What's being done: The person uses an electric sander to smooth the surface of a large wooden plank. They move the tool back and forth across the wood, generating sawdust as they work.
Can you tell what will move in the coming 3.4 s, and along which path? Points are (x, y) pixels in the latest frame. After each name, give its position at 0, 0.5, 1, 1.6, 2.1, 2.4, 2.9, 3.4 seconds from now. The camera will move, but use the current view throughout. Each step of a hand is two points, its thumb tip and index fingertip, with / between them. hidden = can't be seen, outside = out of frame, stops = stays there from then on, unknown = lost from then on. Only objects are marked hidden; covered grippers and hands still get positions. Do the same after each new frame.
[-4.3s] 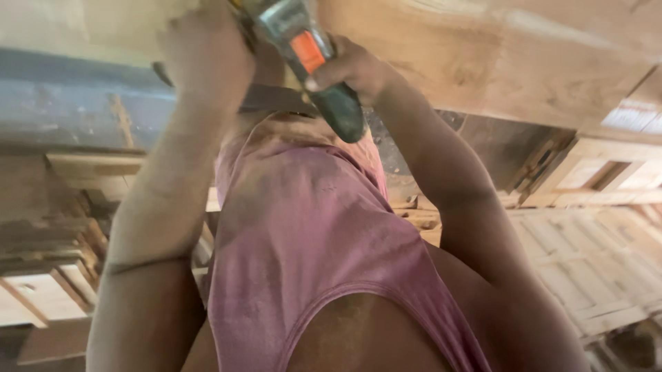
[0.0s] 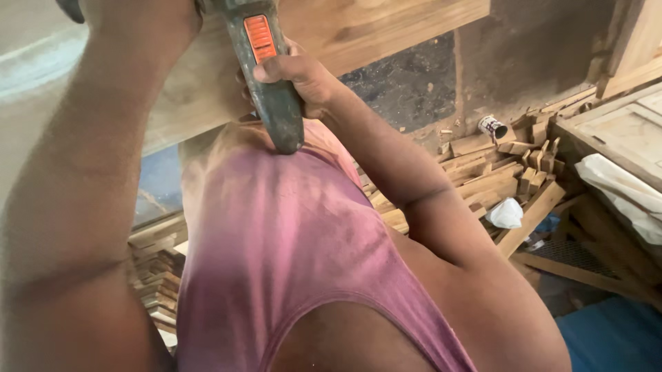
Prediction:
gray electric sander with orange switch: (260, 38) (196, 74) (137, 112) (54, 163) (60, 153) (191, 107) (266, 99) (78, 175)
right hand: (260, 74)/(246, 55) (202, 109)/(192, 85) (144, 144)/(138, 121) (53, 199)/(57, 170) (48, 197)/(60, 152) (191, 145)/(182, 122) (271, 135)/(253, 107) (139, 196)/(145, 168)

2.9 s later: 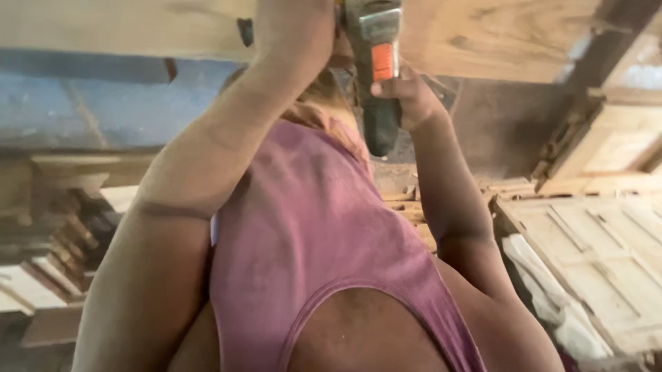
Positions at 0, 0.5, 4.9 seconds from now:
gray electric sander with orange switch: (383, 59) (142, 37) (379, 126)
left hand: (319, 8)/(317, 7) (63, 28)/(62, 28) (347, 66)/(345, 63)
right hand: (379, 93)/(360, 61) (212, 92)/(207, 69) (372, 164)/(391, 120)

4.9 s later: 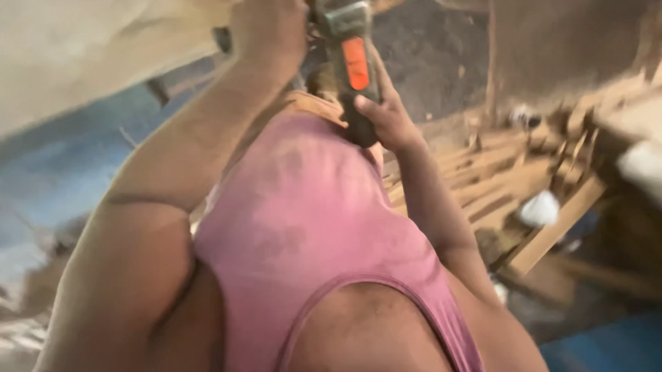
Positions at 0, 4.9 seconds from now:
gray electric sander with orange switch: (355, 60) outside
left hand: (295, 10)/(292, 8) outside
right hand: (358, 102)/(369, 50) outside

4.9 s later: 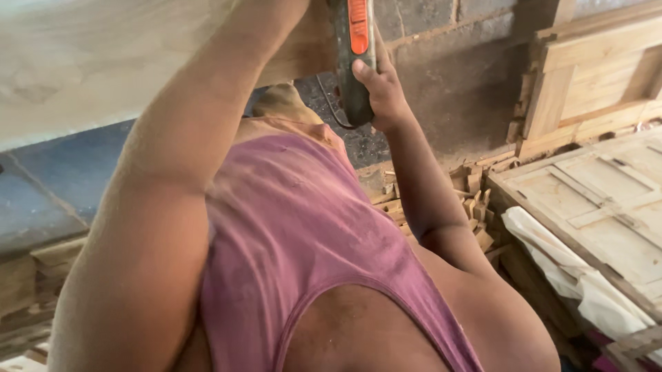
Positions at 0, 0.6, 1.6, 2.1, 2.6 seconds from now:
gray electric sander with orange switch: (357, 21) (245, 24) (172, 51) (295, 29) (375, 23)
left hand: (261, 5)/(255, 7) outside (112, 42)/(99, 53) unknown
right hand: (352, 70)/(363, 26) (267, 74)/(277, 24) (200, 99)/(208, 40) (309, 75)/(312, 15) (377, 70)/(385, 19)

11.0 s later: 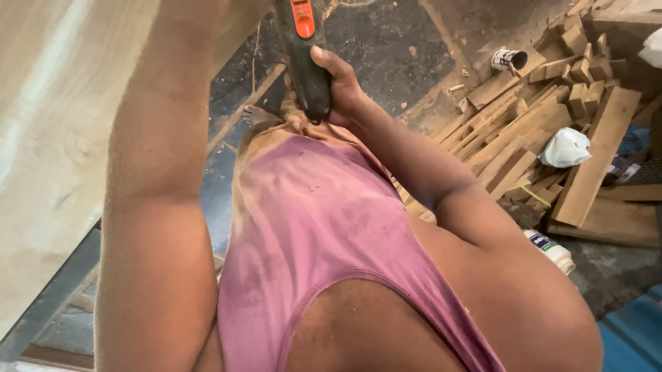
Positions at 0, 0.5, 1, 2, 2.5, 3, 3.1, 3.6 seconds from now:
gray electric sander with orange switch: (301, 14) (273, 69) (244, 115) (170, 210) (233, 121) (287, 31) (300, 15) outside
right hand: (318, 50)/(290, 66) (294, 108)/(275, 109) (266, 154)/(250, 148) (199, 217)/(200, 204) (261, 142)/(255, 130) (324, 53)/(316, 50) (336, 38)/(326, 39) outside/(368, 13)

